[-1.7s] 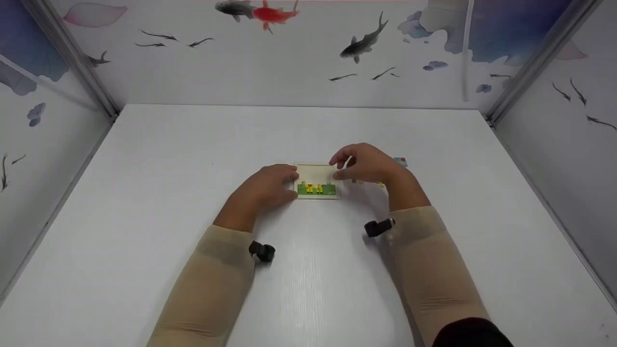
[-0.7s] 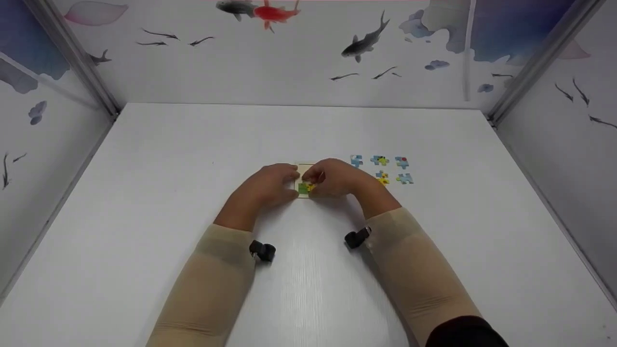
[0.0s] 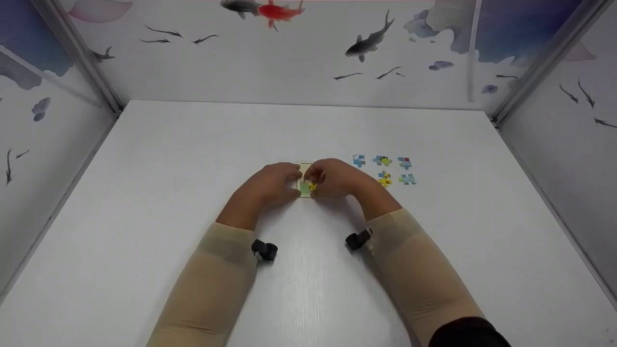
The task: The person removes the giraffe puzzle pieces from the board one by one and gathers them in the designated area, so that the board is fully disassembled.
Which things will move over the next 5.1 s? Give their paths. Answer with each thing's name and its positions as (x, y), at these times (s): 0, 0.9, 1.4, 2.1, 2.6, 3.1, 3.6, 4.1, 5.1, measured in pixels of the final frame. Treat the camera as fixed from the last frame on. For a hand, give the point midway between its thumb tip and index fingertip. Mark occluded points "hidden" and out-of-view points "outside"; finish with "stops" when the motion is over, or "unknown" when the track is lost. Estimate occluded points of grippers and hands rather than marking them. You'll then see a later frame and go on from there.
green corner puzzle piece with yellow patch: (306, 187) (306, 187) (306, 186) (362, 185) (364, 195) stops
right hand: (315, 189) (315, 187) (316, 187) (368, 188) (372, 198) (367, 194) (336, 181) (329, 181) (326, 192)

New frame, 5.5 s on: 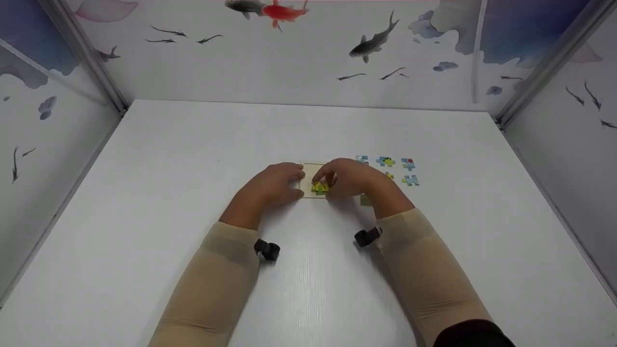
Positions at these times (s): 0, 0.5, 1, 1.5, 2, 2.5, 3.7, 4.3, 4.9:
yellow and green puzzle piece: (321, 188) (322, 188) (322, 186) (355, 181) (392, 190) (391, 196) stops
right hand: (326, 192) (327, 193) (329, 184) (362, 177) (396, 187) (395, 192) (357, 180) (341, 183) (341, 188)

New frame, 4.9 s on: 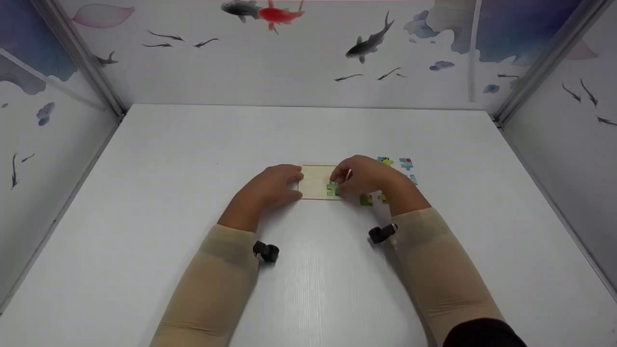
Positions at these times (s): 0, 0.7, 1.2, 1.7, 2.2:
green corner puzzle piece: (333, 190) (332, 188) (359, 177) (400, 188) (415, 198)
right hand: (340, 189) (338, 190) (364, 178) (404, 189) (420, 199)

